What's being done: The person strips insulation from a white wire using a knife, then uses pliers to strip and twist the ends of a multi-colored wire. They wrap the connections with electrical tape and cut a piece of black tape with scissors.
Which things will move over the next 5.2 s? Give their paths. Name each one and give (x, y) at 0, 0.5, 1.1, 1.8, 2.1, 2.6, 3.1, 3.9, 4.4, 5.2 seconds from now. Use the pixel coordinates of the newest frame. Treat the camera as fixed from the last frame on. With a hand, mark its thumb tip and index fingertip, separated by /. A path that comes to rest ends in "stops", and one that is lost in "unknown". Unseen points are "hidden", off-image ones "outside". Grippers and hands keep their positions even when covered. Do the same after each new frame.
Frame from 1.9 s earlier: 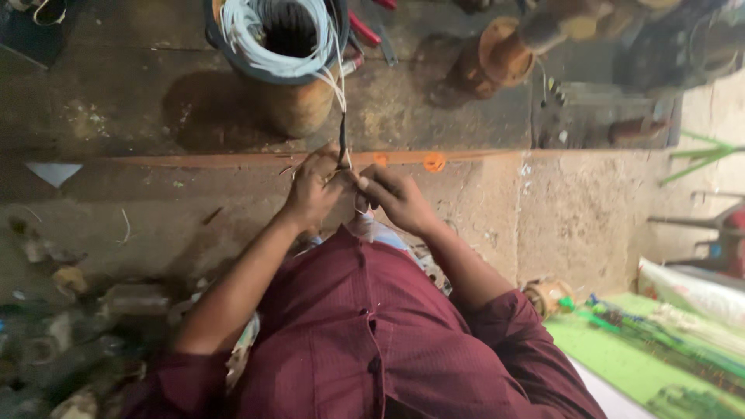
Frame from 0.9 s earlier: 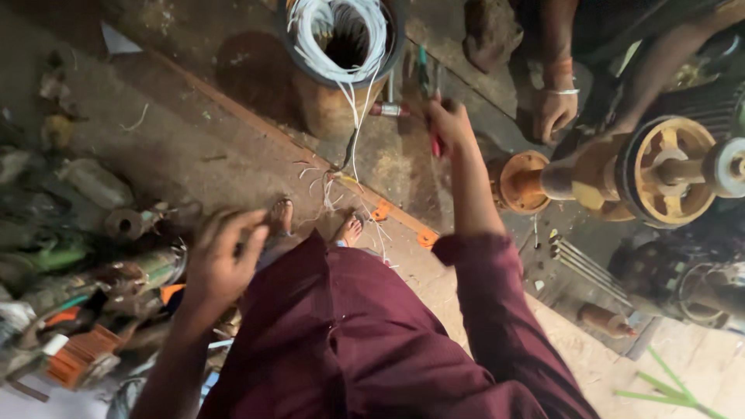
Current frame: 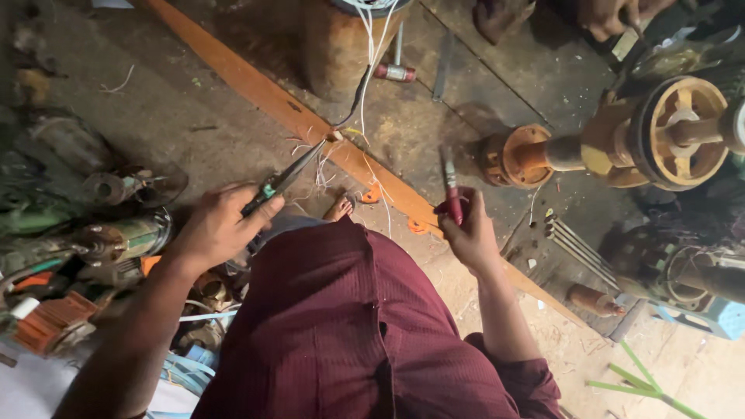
red-handled pliers: (452, 196) (407, 186) (399, 182) (418, 202) (422, 224) (421, 225) (418, 196) (424, 202) (425, 213) (419, 194)
teal-handled needle-nose pliers: (272, 189) (312, 170) (319, 171) (332, 179) (338, 185) stops
white lead wire: (365, 87) (367, 81) (369, 88) (380, 92) (389, 99) (387, 93) (389, 96) (394, 92) (391, 95) (386, 92)
tangled white wire offcut: (382, 198) (382, 198) (418, 176) (460, 149) (460, 145) (458, 137) (466, 153) (400, 198) (364, 222) (447, 210)
left hand: (282, 201)/(268, 207) (313, 182)/(305, 176) (320, 181)/(305, 176) (330, 191)/(312, 185) (334, 197)/(319, 184) (335, 193)/(315, 194) stops
right hand: (445, 214)/(454, 193) (403, 203)/(413, 182) (403, 192)/(417, 190) (423, 216)/(432, 190) (412, 245)/(408, 217) (414, 217)/(419, 208) (423, 207)/(435, 201) (424, 219)/(433, 189) (413, 225)/(427, 194) (416, 208)/(432, 203)

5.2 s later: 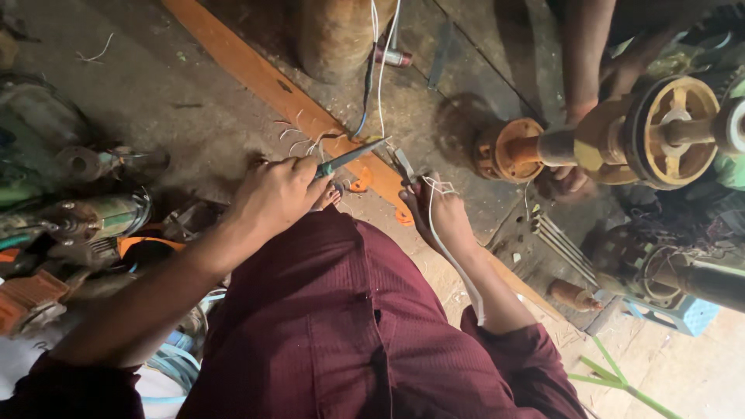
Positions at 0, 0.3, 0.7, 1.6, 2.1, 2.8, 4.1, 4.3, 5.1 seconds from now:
red-handled pliers: (410, 180) (444, 163) (455, 138) stops
teal-handled needle-nose pliers: (328, 166) (305, 176) (412, 163) (351, 160) (331, 144) (333, 143) (416, 138) (416, 137) (423, 148)
white lead wire: (382, 72) (364, 71) (364, 71) (358, 71) (350, 77) (355, 72) (366, 55) (366, 55) (354, 65)
short multi-colored cable: (347, 136) (347, 136) (347, 136) (304, 127) (301, 124) (313, 123) (329, 122) (329, 122) (308, 165)
tangled white wire offcut: (438, 198) (387, 193) (387, 193) (279, 230) (274, 224) (272, 217) (153, 143) (186, 176) hidden
left hand: (327, 177)/(308, 177) (309, 184)/(299, 181) (356, 161)/(344, 157) (317, 152)/(312, 148) (313, 151)/(317, 152) (313, 151)/(318, 149) (280, 132)/(294, 117) (293, 129)/(298, 115) (316, 170)/(318, 152)
right hand: (406, 195)/(422, 191) (430, 160)/(441, 159) (402, 162)/(413, 134) (362, 176)/(350, 137) (356, 156)/(342, 128) (324, 158)/(338, 148) (412, 142)/(434, 127) (410, 139)/(430, 114) (347, 109)/(345, 99)

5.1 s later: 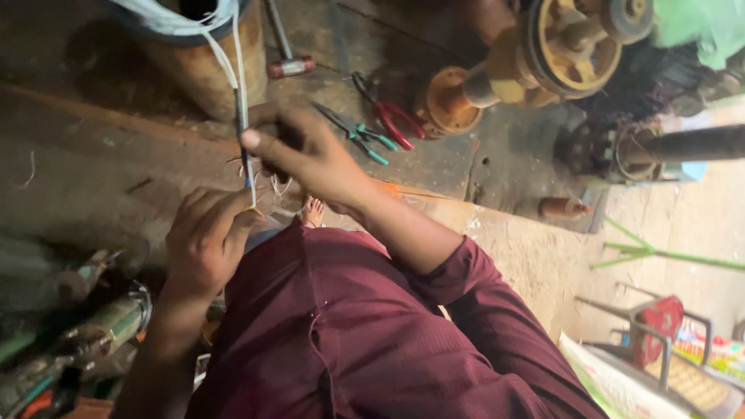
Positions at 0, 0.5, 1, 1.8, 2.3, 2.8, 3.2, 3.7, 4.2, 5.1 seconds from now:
worn grey tape roll: hidden hidden hidden outside outside outside outside (119, 46) (220, 187) (342, 140)
white lead wire: (242, 99) (233, 99) (225, 99) (247, 102) (265, 100) (243, 76) (248, 68) stops
short multi-colored cable: (253, 207) (224, 195) (197, 185) (183, 170) (223, 175) (231, 177) (231, 151) stops
left hand: (258, 212)/(249, 196) (246, 187)/(239, 174) (226, 206)/(224, 180) (209, 198)/(202, 171) (224, 176)/(223, 177) (200, 188)/(200, 167) outside (84, 28)/(116, 25) (231, 186)/(225, 148) (355, 136)/(343, 107)
right hand: (254, 146)/(251, 134) (221, 152)/(230, 135) (239, 137)/(223, 128) (250, 124)/(246, 118) (270, 128)/(265, 117) (287, 135)/(271, 126) (358, 194)/(354, 187) (339, 206)/(339, 197) (233, 205)/(208, 149) (357, 147)/(348, 113)

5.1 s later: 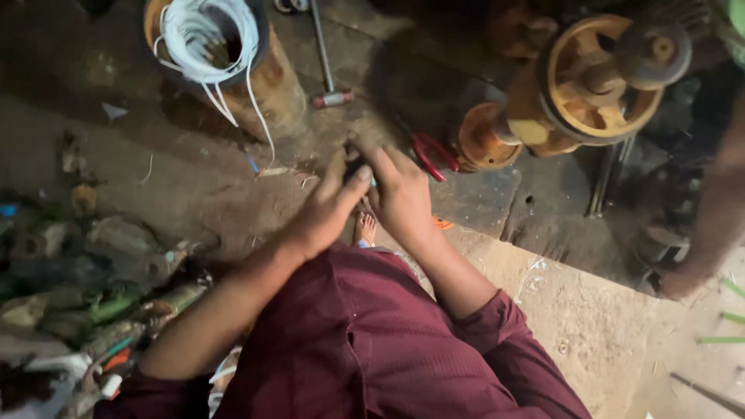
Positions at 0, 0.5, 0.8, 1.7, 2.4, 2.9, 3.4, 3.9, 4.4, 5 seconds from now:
worn grey tape roll: (359, 172) (343, 117) stops
black electrical tape roll: outside outside outside (366, 180) (354, 224) (305, 247) (259, 251) (232, 280) (240, 274) (301, 243)
left hand: (364, 171)/(361, 142) (192, 282)/(196, 268) (145, 317)/(147, 302) (337, 189)/(332, 158) (318, 246)/(317, 239) (260, 228)/(252, 218) (235, 250)/(225, 244) (205, 293)/(205, 276) (193, 297)/(184, 286) (245, 259)/(251, 244)
right hand: (374, 180)/(363, 148) (350, 130)/(345, 98) outside (361, 208)/(365, 187) (361, 259)/(363, 233) (301, 288)/(312, 257) (257, 288)/(252, 261) (238, 293)/(238, 279) (247, 278)/(243, 283) (319, 231)/(312, 232)

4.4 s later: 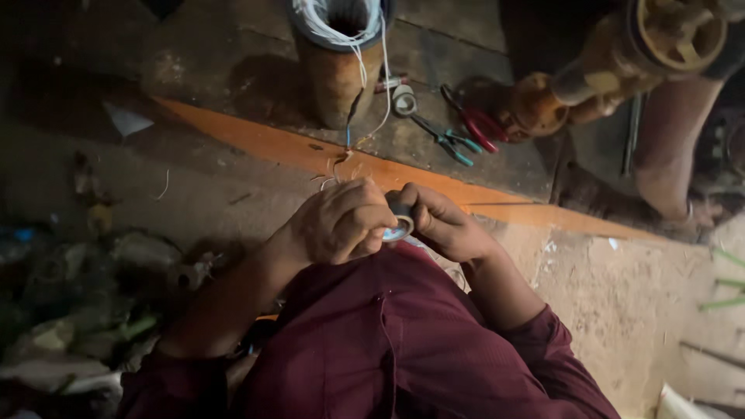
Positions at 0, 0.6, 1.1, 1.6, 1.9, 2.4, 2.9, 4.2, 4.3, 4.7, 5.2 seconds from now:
black electrical tape roll: (396, 222) (442, 192) (444, 190) (433, 206) (427, 190) (424, 107) (470, 94) (400, 160) (411, 163) (385, 133) (385, 128)
white lead wire: (388, 81) (388, 81) (388, 81) (388, 81) (388, 81) (394, 59) (430, 70) (413, 70) (412, 70) (416, 66) (418, 64)
short multi-colored cable: (347, 155) (347, 155) (347, 155) (347, 155) (347, 155) (379, 145) (399, 174) (373, 161) (371, 159) (369, 154) (372, 161)
left hand: (392, 229)/(391, 217) (439, 189)/(449, 173) (445, 186)/(446, 165) (421, 199)/(432, 178) (406, 178)/(400, 167) (398, 161)/(391, 151) (414, 178)/(403, 168) (381, 162)/(379, 150) (382, 167)/(383, 154) (389, 153)/(379, 153) (391, 144)/(381, 156)
right hand: (424, 215)/(407, 226) (461, 178)/(439, 187) (462, 177)/(439, 184) (450, 192)/(429, 194) (457, 181)/(438, 187) (456, 106)/(422, 101) (500, 100)/(465, 90) (416, 173)/(414, 166) (435, 178)/(418, 162) (412, 150)/(407, 122) (419, 136)/(431, 121)

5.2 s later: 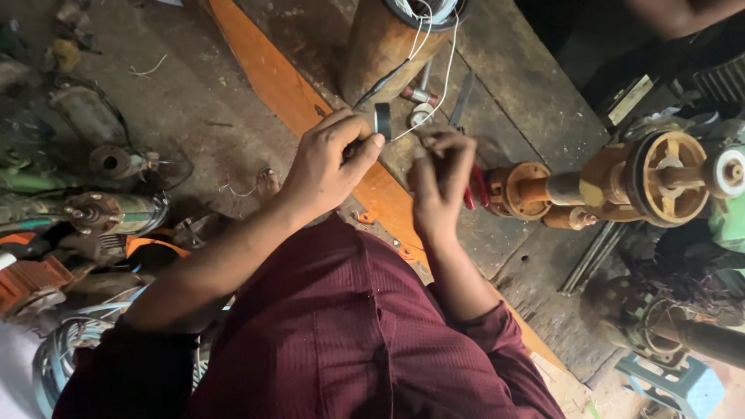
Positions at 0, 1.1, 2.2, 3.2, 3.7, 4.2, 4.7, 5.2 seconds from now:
black electrical tape roll: (383, 121) (390, 109) (383, 111) (410, 246) (448, 140) outside outside hidden
white lead wire: (448, 76) (446, 63) (440, 59) (406, 94) (426, 75) (449, 56) (449, 56) hidden
short multi-colored cable: (353, 145) (343, 138) (339, 138) (357, 128) (366, 124) (367, 61) hidden hidden
left hand: (380, 137)/(363, 144) (378, 135)/(366, 127) (370, 136)/(358, 132) (377, 115)/(371, 128) (371, 136)/(370, 120) outside outside outside
right hand: (412, 148)/(430, 140) (423, 146)/(442, 137) (426, 133)/(428, 118) (409, 205)/(394, 198) (439, 140)/(447, 128) outside outside outside

